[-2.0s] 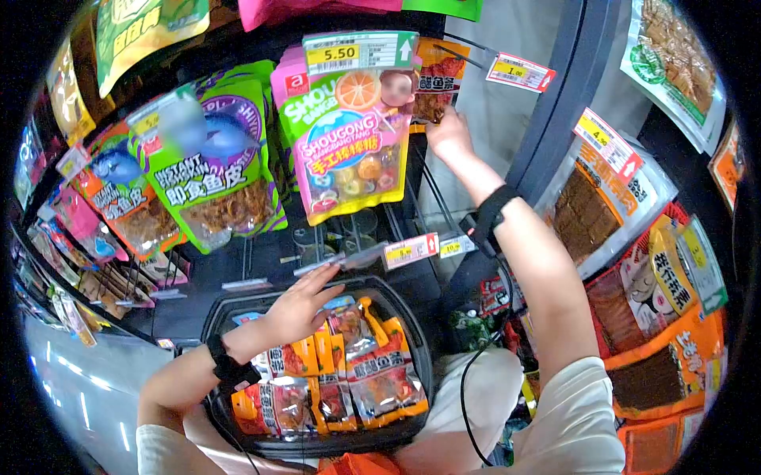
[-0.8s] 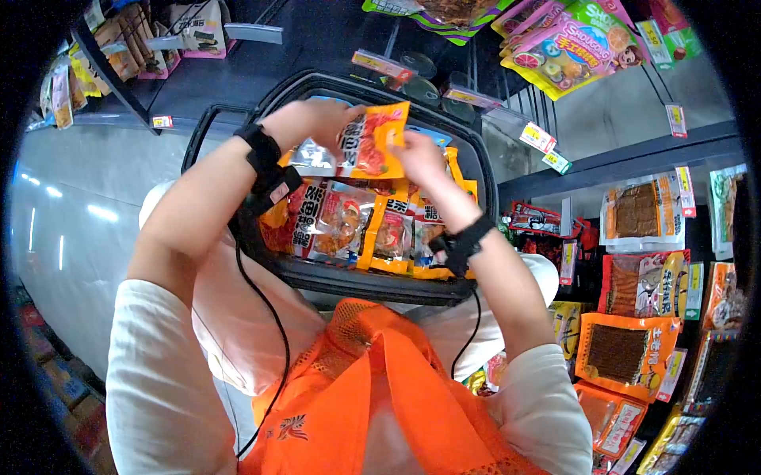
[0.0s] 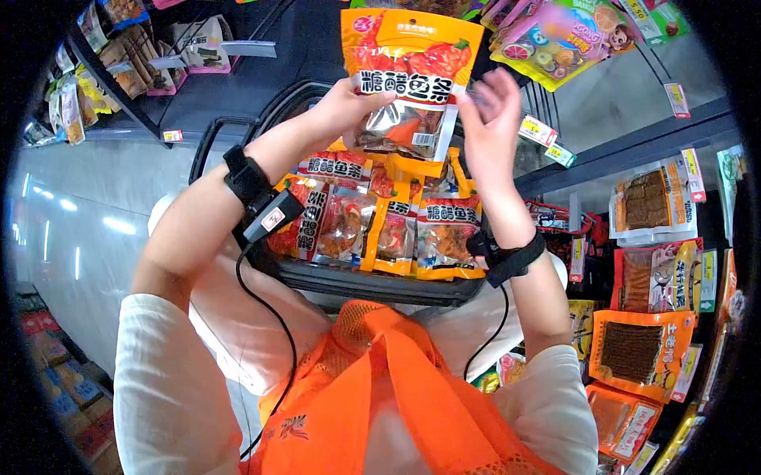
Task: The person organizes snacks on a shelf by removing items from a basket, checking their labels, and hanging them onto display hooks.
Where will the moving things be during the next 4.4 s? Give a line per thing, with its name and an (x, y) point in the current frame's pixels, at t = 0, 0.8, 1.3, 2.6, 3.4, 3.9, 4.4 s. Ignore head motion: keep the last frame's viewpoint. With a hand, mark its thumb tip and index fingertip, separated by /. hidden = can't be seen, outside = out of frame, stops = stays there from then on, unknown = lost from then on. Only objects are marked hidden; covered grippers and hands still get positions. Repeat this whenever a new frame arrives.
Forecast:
orange fish strip snack packet: (407, 89) (477, 102) (484, 95) (639, 110) (602, 74) (636, 48) (656, 50)
left hand: (395, 97)/(393, 95) (438, 139)/(427, 111) (474, 94)/(475, 89) (689, 103)/(684, 97) (673, 95)/(675, 95) (670, 101)/(681, 94) (672, 101)/(681, 93)
right hand: (459, 93)/(497, 72) (482, 139)/(476, 131) (519, 156)/(546, 130) (637, 124)/(635, 122) (618, 88)/(614, 85) (637, 75)/(638, 75) (659, 77)/(664, 79)

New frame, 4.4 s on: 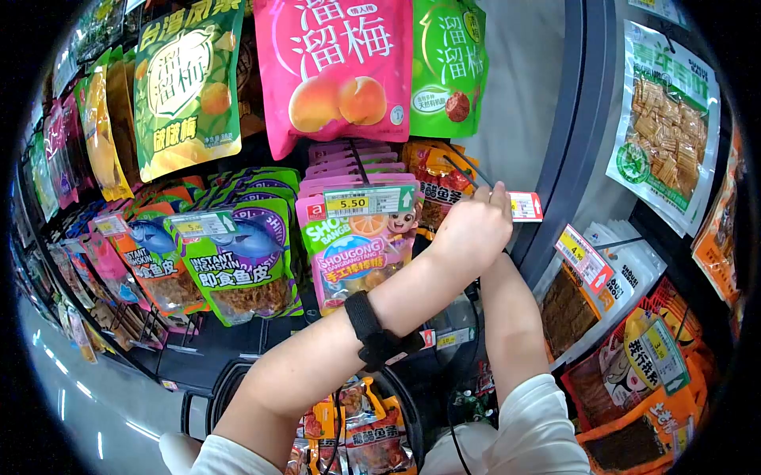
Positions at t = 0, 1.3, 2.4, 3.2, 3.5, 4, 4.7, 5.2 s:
orange fish strip snack packet: hidden hidden hidden (275, 423) (274, 444) (286, 405) (289, 425) (305, 402)
left hand: (489, 222)/(498, 192) (490, 222)/(500, 192) (400, 334)/(432, 301) (260, 430)/(262, 415) (266, 417)/(267, 404) (250, 389)/(256, 386) (270, 398)/(274, 407) (271, 394)/(279, 397)
right hand: (470, 201)/(478, 193) (459, 194)/(474, 183) (423, 274)/(431, 268) (294, 445)/(304, 435) (285, 446)/(291, 437) (324, 413)/(325, 406) (305, 391)/(298, 394) (332, 379)/(322, 376)

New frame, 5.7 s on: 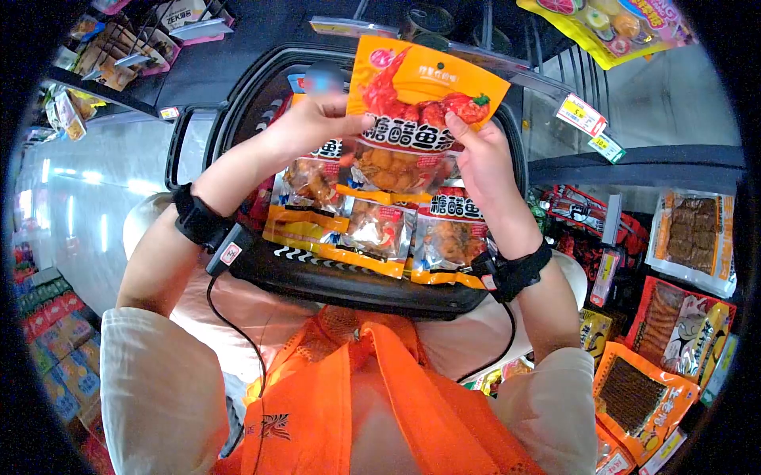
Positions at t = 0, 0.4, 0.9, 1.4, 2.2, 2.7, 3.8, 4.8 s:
orange fish strip snack packet: (416, 121) (408, 105) (396, 103) (409, 86) (654, 144) (715, 141) hidden hidden
left hand: (373, 115)/(375, 125) (363, 106)/(372, 109) (371, 121)/(372, 114) (384, 143)/(386, 126) unknown
right hand: (452, 111)/(444, 97) (430, 126)/(422, 113) (413, 140)/(410, 118) (415, 160)/(420, 128) (655, 179)/(663, 167) (719, 186)/(734, 194) unknown

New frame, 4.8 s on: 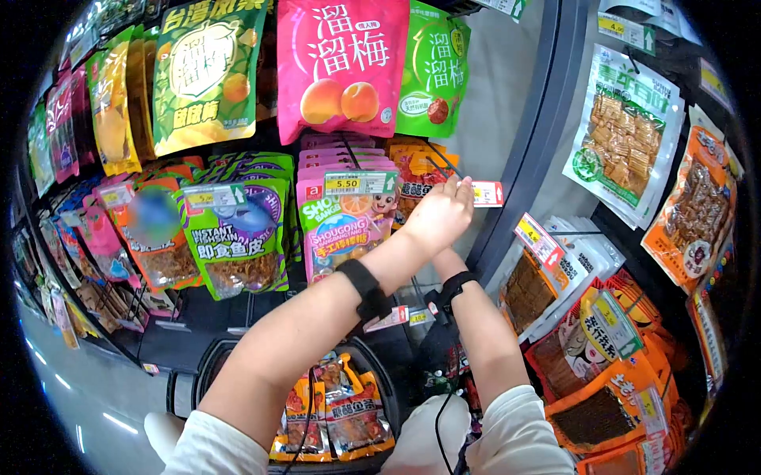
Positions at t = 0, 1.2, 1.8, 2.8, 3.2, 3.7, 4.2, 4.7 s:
orange fish strip snack packet: (420, 172) (414, 166) (420, 200) stops
orange fish strip snack packet: (264, 410) (264, 410) (264, 410) (241, 386) (252, 377) (258, 374) (219, 363) (196, 364)
left hand: (458, 207)/(467, 180) (456, 206)/(464, 184) (319, 327)/(332, 315) (254, 376)/(249, 350) (253, 360)/(243, 329) (243, 353)/(242, 342) (214, 344)/(220, 345) (186, 330)/(191, 331)
right hand: (420, 204)/(431, 186) (421, 195)/(429, 180) (399, 260)/(415, 241) (260, 371)/(260, 371) (270, 355)/(262, 348) (267, 386)/(265, 373) (253, 364)/(253, 359) (261, 399)/(259, 396)

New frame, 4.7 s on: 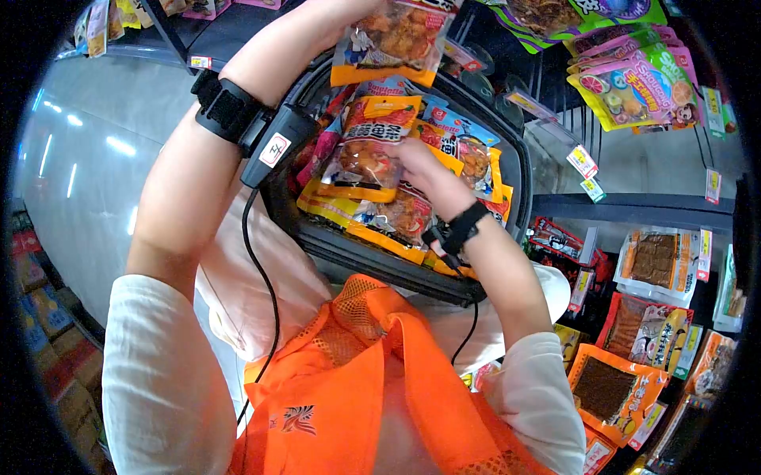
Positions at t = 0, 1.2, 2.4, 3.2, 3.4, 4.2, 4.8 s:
orange fish strip snack packet: (392, 38) (386, 150) (394, 144) (455, 144) (399, 142) (372, 149) hidden
orange fish strip snack packet: (369, 147) (415, 227) (415, 227) (415, 227) (415, 227) (415, 227) hidden
orange fish strip snack packet: (482, 226) (482, 226) (475, 229) (474, 222) (474, 222) (489, 176) (542, 151)
left hand: outside (361, 144)/(365, 114) (383, 111)/(388, 99) (446, 115)/(443, 113) (391, 114)/(389, 115) (363, 129)/(360, 112) (475, 126)/(480, 128)
right hand: (381, 141)/(375, 135) (473, 164)/(492, 156) (478, 213)/(495, 179) (530, 124)/(516, 120) (496, 187)/(487, 191) (488, 167)/(483, 162) (551, 161)/(545, 159)

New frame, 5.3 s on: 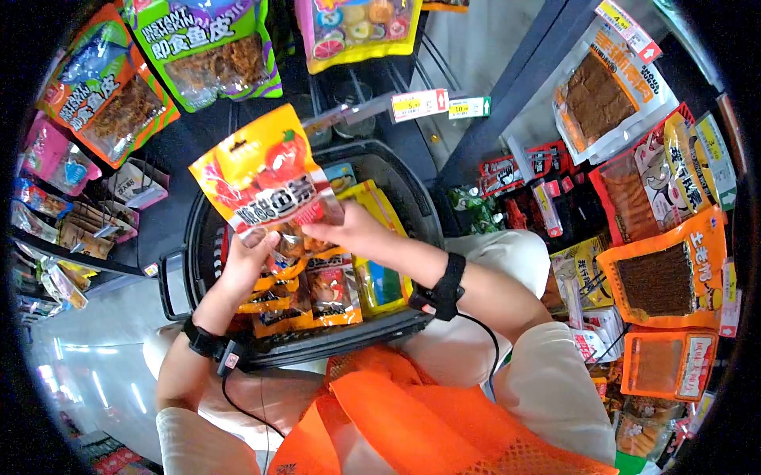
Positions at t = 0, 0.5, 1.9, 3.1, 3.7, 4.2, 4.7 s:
orange fish strip snack packet: hidden (276, 247) (276, 247) (276, 247) (275, 245) (275, 247) (281, 229)
orange fish strip snack packet: (269, 188) (531, 19) outside outside outside stops
left hand: (277, 232)/(276, 220) outside outside (293, 172)/(301, 126) (298, 200)/(304, 160) (246, 266)/(237, 237) (271, 237)/(244, 194)
right hand: (306, 227)/(303, 209) (523, 51)/(514, 46) (538, 35)/(544, 18) outside (472, 16)/(480, 6) (351, 175)/(347, 163) (284, 227)/(294, 223)

